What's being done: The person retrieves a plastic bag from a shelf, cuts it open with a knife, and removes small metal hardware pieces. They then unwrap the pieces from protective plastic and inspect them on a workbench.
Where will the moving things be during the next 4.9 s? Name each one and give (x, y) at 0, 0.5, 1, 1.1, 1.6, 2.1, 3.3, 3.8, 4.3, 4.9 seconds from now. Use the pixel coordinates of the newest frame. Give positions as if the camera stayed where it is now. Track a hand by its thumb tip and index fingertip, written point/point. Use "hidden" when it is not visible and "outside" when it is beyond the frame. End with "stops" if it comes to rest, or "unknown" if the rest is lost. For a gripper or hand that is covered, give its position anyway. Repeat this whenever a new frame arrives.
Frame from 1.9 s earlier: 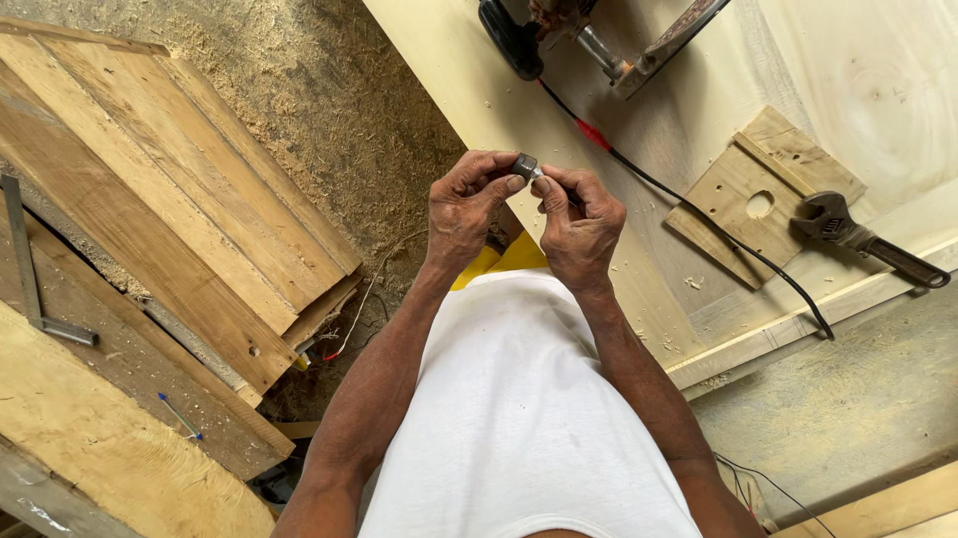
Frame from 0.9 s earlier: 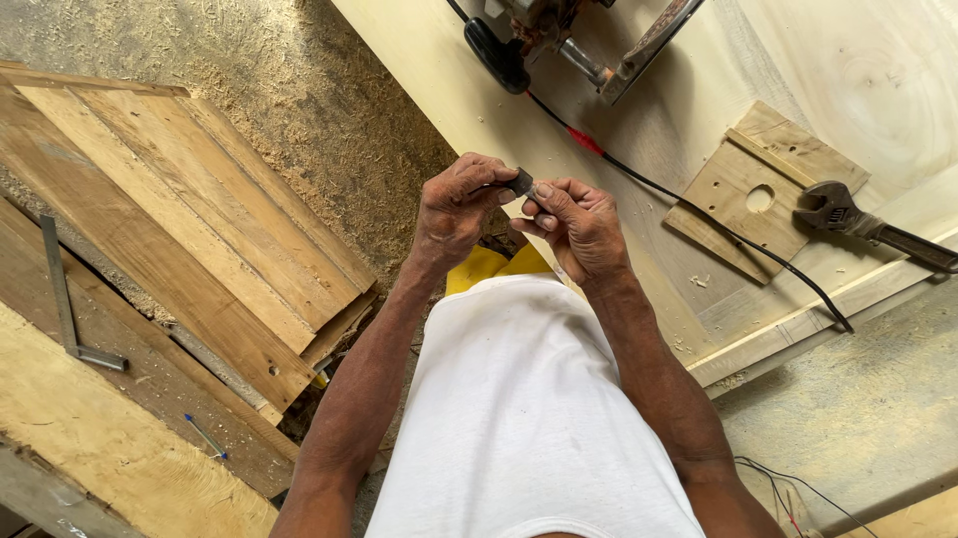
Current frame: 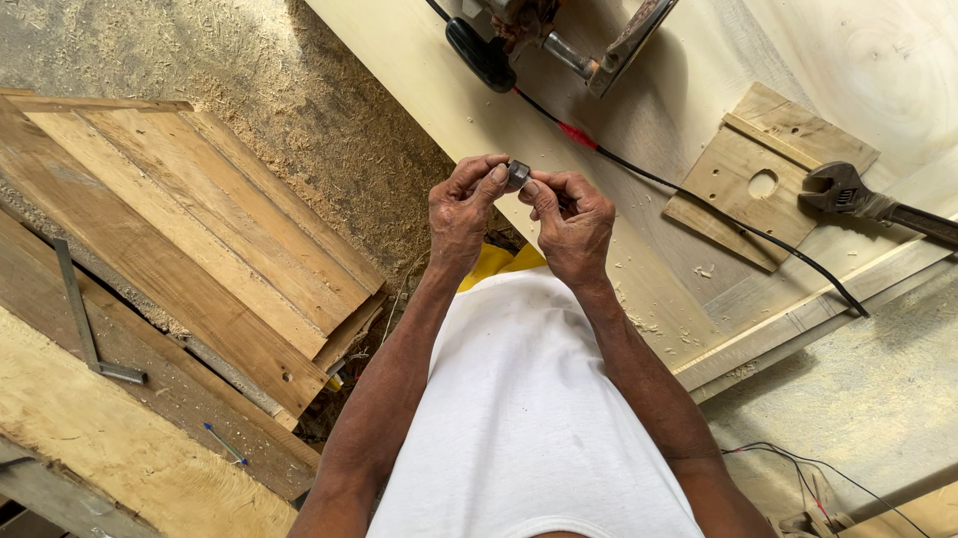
dark hex collet nut: (516, 175) (521, 166) (522, 166) (518, 164) (517, 160) (522, 156) (530, 165) (535, 170) (543, 168) (552, 165)
router bit with silver sleeve: hidden hidden (535, 174) (536, 175) (551, 170) (540, 162) (561, 161) (571, 161) (581, 165) (583, 165)
left hand: (501, 176)/(507, 163) (507, 170)/(508, 153) (508, 167)/(507, 150) (505, 165)/(503, 148) (501, 156)/(508, 153) (503, 153)/(516, 154) (527, 175)/(522, 155) (540, 186)/(534, 159) (545, 178)/(550, 159) (551, 175)/(553, 153)
right hand: (530, 183)/(529, 179) (532, 177)/(533, 172) (541, 176)/(539, 174) (545, 178)/(542, 175) (558, 170)/(554, 169) (547, 164)/(543, 163) (565, 167)/(570, 160) (575, 167)/(576, 153) (589, 161)/(596, 151) (602, 159)/(610, 154)

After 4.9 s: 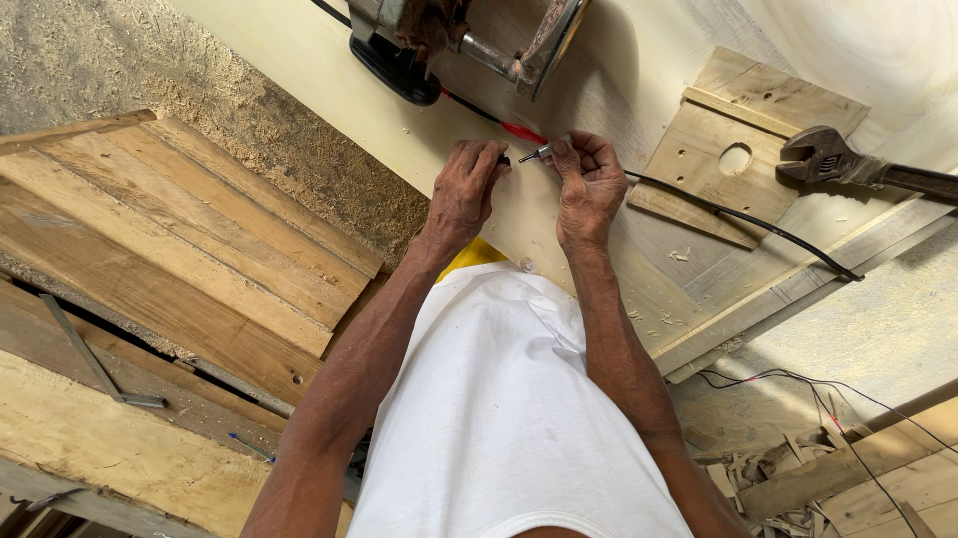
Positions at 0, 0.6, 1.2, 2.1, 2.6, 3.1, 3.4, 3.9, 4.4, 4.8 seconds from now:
dark hex collet nut: (504, 160) hidden hidden hidden hidden hidden hidden hidden (486, 142) (486, 142)
router bit with silver sleeve: (539, 154) (530, 155) (531, 155) (524, 157) (525, 157) (528, 164) (527, 168) (522, 168) (517, 172) (513, 180)
left hand: (505, 170)/(502, 148) (519, 168)/(520, 152) (515, 161)/(523, 148) (517, 165)/(518, 130) (517, 170)/(519, 146) (517, 174)/(520, 153) (518, 174)/(523, 159) (517, 174)/(520, 157) (500, 175)/(506, 166) (492, 184)/(505, 178)
right hand: (557, 146)/(567, 136) (541, 146)/(554, 129) (538, 156)/(541, 146) (536, 167)/(538, 156) (532, 168)/(539, 151) (542, 170)/(541, 158) (539, 174)/(538, 164) (534, 176)/(534, 165) (508, 185)/(510, 157) (507, 190)/(507, 173)

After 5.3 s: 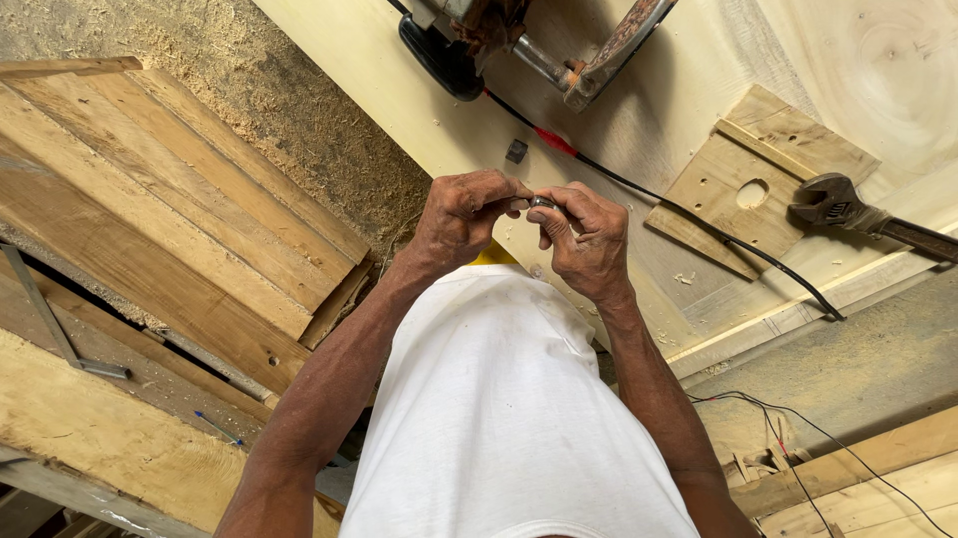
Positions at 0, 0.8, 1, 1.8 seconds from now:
router bit with silver sleeve: (539, 202) (529, 210) (527, 210) (497, 227)
left hand: (511, 199)/(526, 199) (510, 212)/(521, 201) (504, 211)/(512, 203) (471, 233)/(480, 225)
right hand: (532, 209)/(530, 199) (516, 219)/(518, 201) (513, 220)/(518, 201) (482, 240)/(481, 221)

